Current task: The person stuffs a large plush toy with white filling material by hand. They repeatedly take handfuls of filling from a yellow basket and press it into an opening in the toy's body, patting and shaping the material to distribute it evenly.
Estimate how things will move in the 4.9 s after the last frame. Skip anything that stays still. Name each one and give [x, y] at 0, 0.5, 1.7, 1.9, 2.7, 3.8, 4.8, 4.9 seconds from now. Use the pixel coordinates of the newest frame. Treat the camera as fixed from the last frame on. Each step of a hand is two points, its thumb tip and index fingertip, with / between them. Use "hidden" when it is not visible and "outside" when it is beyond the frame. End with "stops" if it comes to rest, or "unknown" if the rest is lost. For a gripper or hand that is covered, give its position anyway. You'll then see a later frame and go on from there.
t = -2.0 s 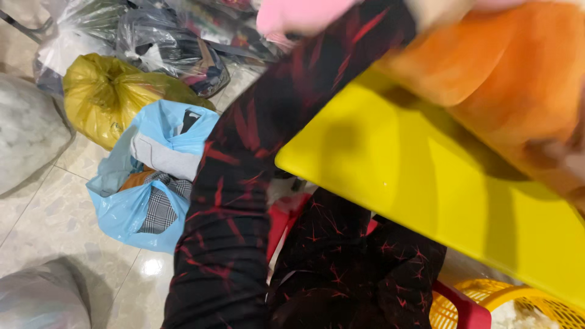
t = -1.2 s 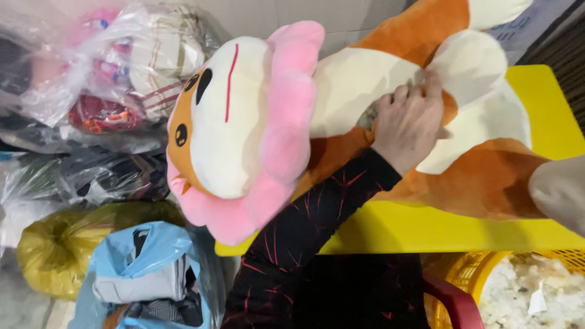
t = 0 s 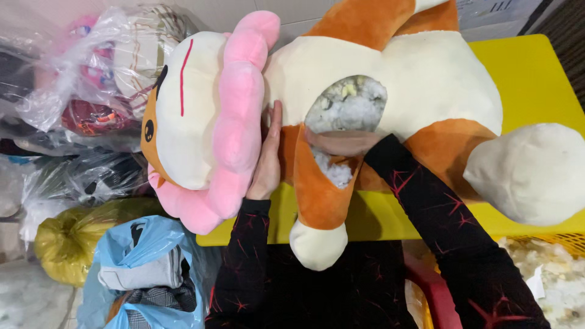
handful of white filling: hidden hidden hidden hidden outside outside [358, 125] [360, 115]
left hand: [277, 134]/[276, 105] [266, 134]/[265, 105] [383, 195]/[386, 164] [522, 314]/[552, 297] outside outside [330, 118]/[342, 98] [346, 123]/[346, 113]
right hand: [305, 135]/[309, 147] [304, 142]/[324, 152] [419, 224]/[416, 187] outside/[562, 290] outside outside [378, 134]/[368, 104] [361, 139]/[358, 120]

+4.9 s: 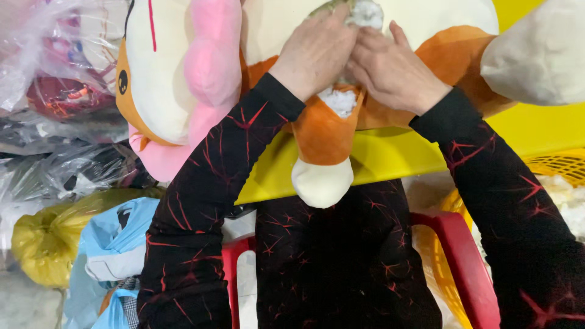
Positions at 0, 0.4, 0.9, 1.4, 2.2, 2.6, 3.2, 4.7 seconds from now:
handful of white filling: hidden hidden hidden outside outside [567, 305] [560, 225] [366, 26]
left hand: [340, 54]/[339, 43] [322, 71]/[314, 72] [436, 121]/[452, 96] [549, 274]/[561, 263] outside [553, 298]/[556, 284] [529, 228]/[546, 203] [345, 41]/[362, 19]
right hand: [357, 67]/[353, 47] [356, 76]/[377, 79] [509, 201]/[504, 182] outside outside outside [535, 258]/[569, 226] [434, 83]/[416, 51]

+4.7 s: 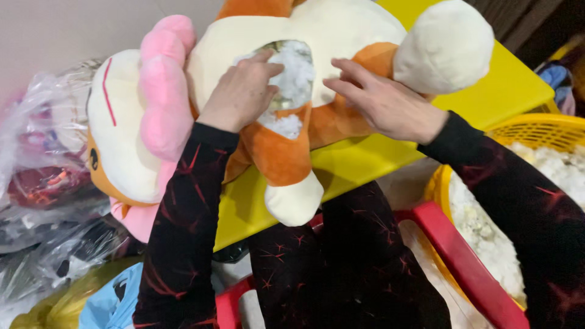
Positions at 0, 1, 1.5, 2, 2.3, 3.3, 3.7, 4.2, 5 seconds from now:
handful of white filling with dark specks: hidden [449, 204] [523, 219] [363, 136] [282, 71] hidden hidden hidden hidden
left hand: [275, 89]/[283, 68] [468, 208]/[472, 192] [501, 213]/[499, 189] [351, 146]/[353, 119] [252, 68]/[252, 66] [262, 99]/[249, 99] [270, 83]/[268, 83] [313, 59]/[304, 68] [430, 62]/[420, 46]
right hand: [357, 107]/[332, 86] [446, 204]/[448, 198] [530, 239]/[533, 222] [380, 165]/[377, 145] [312, 75]/[292, 13] [298, 83]/[303, 84] [308, 86]/[285, 72] [446, 164]/[430, 141] [451, 67]/[511, 11]

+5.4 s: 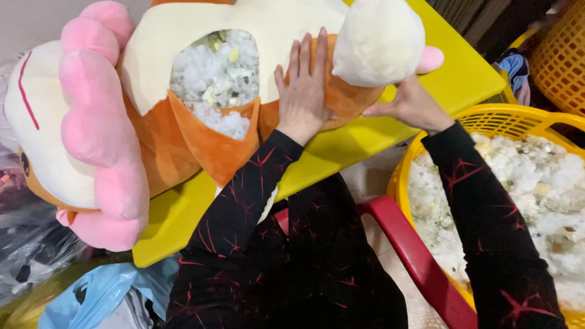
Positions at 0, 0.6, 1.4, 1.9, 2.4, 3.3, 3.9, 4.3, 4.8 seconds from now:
large orange and white plush lion with pink mane: [192, 87] [203, 81] [219, 64] [227, 59] [216, 66] [210, 87] [222, 101] [225, 107] [212, 80]
left hand: [333, 116]/[318, 35] [307, 74]/[301, 40] [304, 21]/[312, 16] [319, 113]/[319, 120] [316, 140]/[312, 145] [335, 175]/[348, 168] outside outside [295, 71]/[291, 7]
right hand: [361, 109]/[380, 45] [339, 124]/[370, 82] [344, 125]/[362, 76] [362, 104]/[370, 81] [352, 93]/[361, 59] outside outside/[322, 7] [302, 11]/[300, 1] [386, 110]/[393, 75]

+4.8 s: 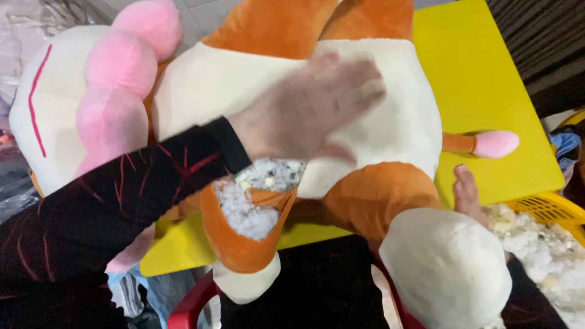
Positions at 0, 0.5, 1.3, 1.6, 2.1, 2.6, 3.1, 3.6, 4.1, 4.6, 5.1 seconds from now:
large orange and white plush lion with pink mane: [238, 142] [238, 150] [236, 152] [207, 180] [207, 180] [207, 180] [207, 180] [207, 180] [207, 180] [219, 160] [237, 154]
left hand: [347, 160]/[372, 82] [358, 202]/[393, 184] [282, 207]/[311, 172] [242, 180]/[268, 141] [273, 175]/[267, 151] [262, 180]/[268, 155] [257, 170]/[254, 124] [235, 150]/[231, 114] [245, 179]/[252, 144] [265, 176]/[302, 165] [306, 170]/[306, 168]
right hand: [428, 205]/[454, 177] [404, 201]/[414, 183] [419, 222]/[462, 205] [324, 264]/[314, 260] [303, 173]/[313, 172] [299, 168]/[294, 155] [260, 169]/[262, 129] [301, 158]/[312, 146] [294, 182]/[270, 153] [320, 147]/[313, 139] [318, 156]/[306, 144]

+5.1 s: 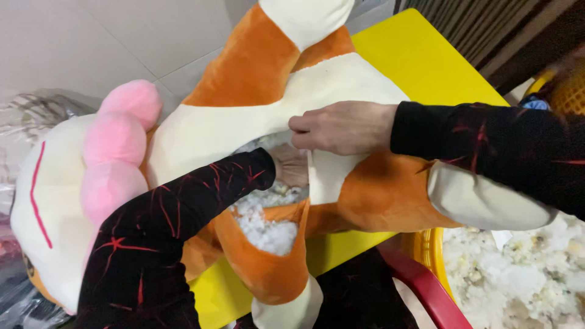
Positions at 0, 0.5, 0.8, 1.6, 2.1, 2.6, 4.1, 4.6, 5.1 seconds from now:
large orange and white plush lion with pink mane: [247, 169] [247, 158] [261, 161] [268, 151] [258, 162] [260, 147] [246, 159] [236, 162] [236, 162]
left hand: [309, 176]/[308, 174] [304, 174]/[306, 171] [320, 185]/[319, 182] [328, 175]/[322, 172] [327, 175]/[320, 173] [305, 157]/[308, 150] [340, 165]/[337, 151] [281, 166]/[290, 142] [240, 165]/[241, 154]
right hand: [320, 149]/[307, 142] [387, 219]/[390, 202] [375, 207]/[383, 187] [359, 196]/[350, 183] [328, 208]/[326, 201] [353, 210]/[346, 196] [369, 189]/[368, 169] [356, 214]/[348, 203] [269, 173]/[274, 150]

